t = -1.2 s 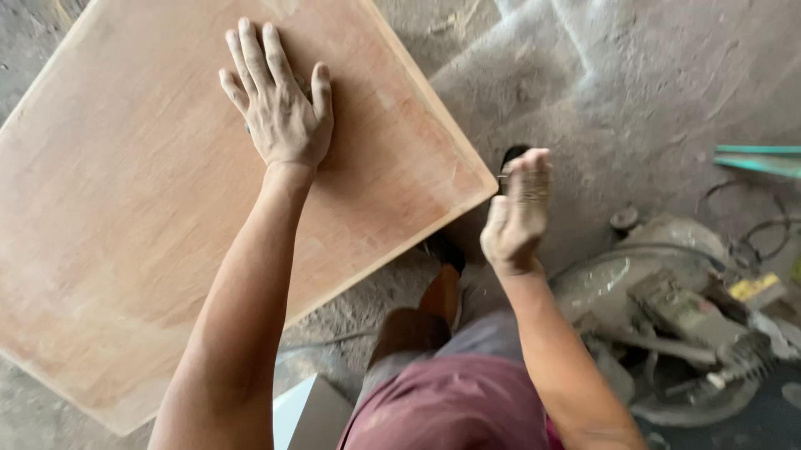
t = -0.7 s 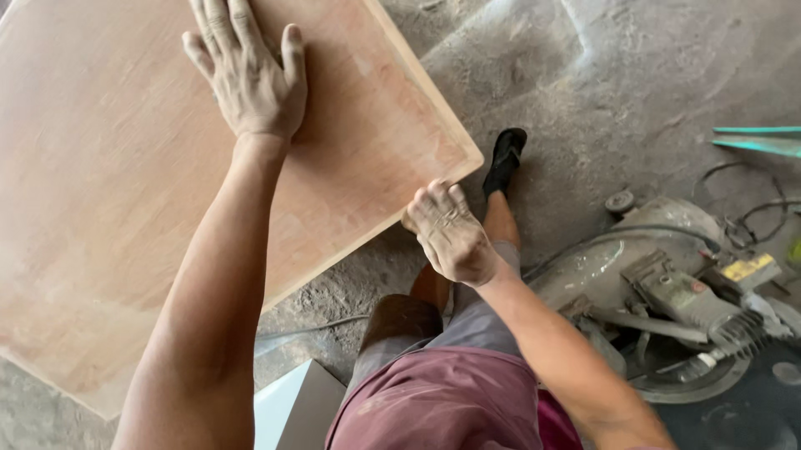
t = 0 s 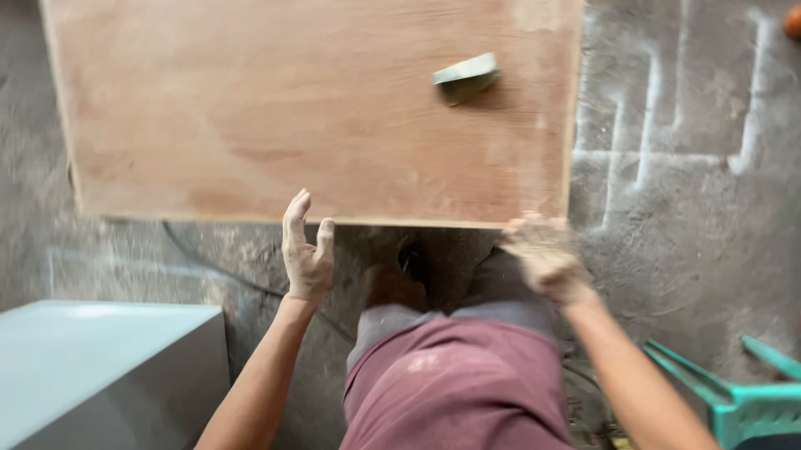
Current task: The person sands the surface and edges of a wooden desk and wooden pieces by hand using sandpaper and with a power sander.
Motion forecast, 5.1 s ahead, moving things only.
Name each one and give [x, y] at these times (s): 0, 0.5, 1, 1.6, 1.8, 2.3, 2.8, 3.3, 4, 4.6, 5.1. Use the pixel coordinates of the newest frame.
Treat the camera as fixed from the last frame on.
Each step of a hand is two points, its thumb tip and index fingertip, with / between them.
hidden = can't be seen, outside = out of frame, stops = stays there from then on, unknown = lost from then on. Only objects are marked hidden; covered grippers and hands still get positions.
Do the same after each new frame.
grey sanding block: [466, 79] [466, 79] [452, 75] [451, 76] [451, 72] [463, 74] [328, 115] [324, 115] [230, 119] stops
folded reddish-brown sandpaper: [500, 240] [508, 244] [531, 225] [425, 217] [315, 215] [243, 212] [201, 216] [148, 213] hidden hidden hidden
left hand: [329, 217]/[307, 193] [496, 247]/[498, 221] [536, 219]/[504, 225] [431, 211]/[403, 219] [339, 212]/[320, 219] [261, 212]/[242, 221] [212, 210]/[197, 222] [156, 211]/[147, 221] [104, 209]/[95, 199] [77, 83]/[71, 66] outside
right hand: [510, 243]/[501, 225] [498, 242]/[489, 240] [454, 119]/[441, 67] [458, 125]/[442, 72] [458, 124]/[441, 71] [471, 122]/[455, 71] [335, 172]/[320, 115] [335, 174]/[319, 122] [236, 175]/[216, 122] [219, 169]/[200, 123] [214, 170]/[196, 127]

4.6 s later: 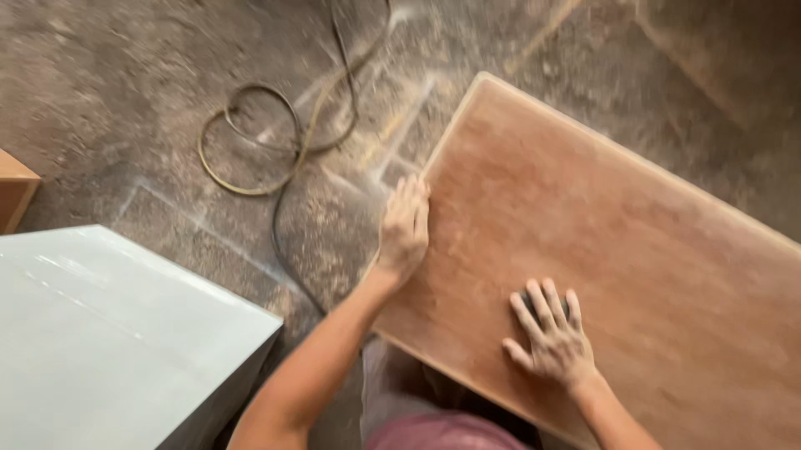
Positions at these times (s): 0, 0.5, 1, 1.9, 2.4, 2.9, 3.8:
grey sanding block: [541, 304] [541, 300] [531, 309] [754, 421] outside outside outside
folded reddish-brown sandpaper: hidden hidden hidden [527, 415] outside outside hidden
left hand: [428, 191]/[429, 170] [480, 89]/[484, 80] [547, 108]/[542, 105] [524, 407]/[525, 398] outside outside outside
right hand: [506, 337]/[517, 291] [509, 343]/[518, 299] [508, 336]/[515, 294] [733, 445]/[787, 428] outside outside outside

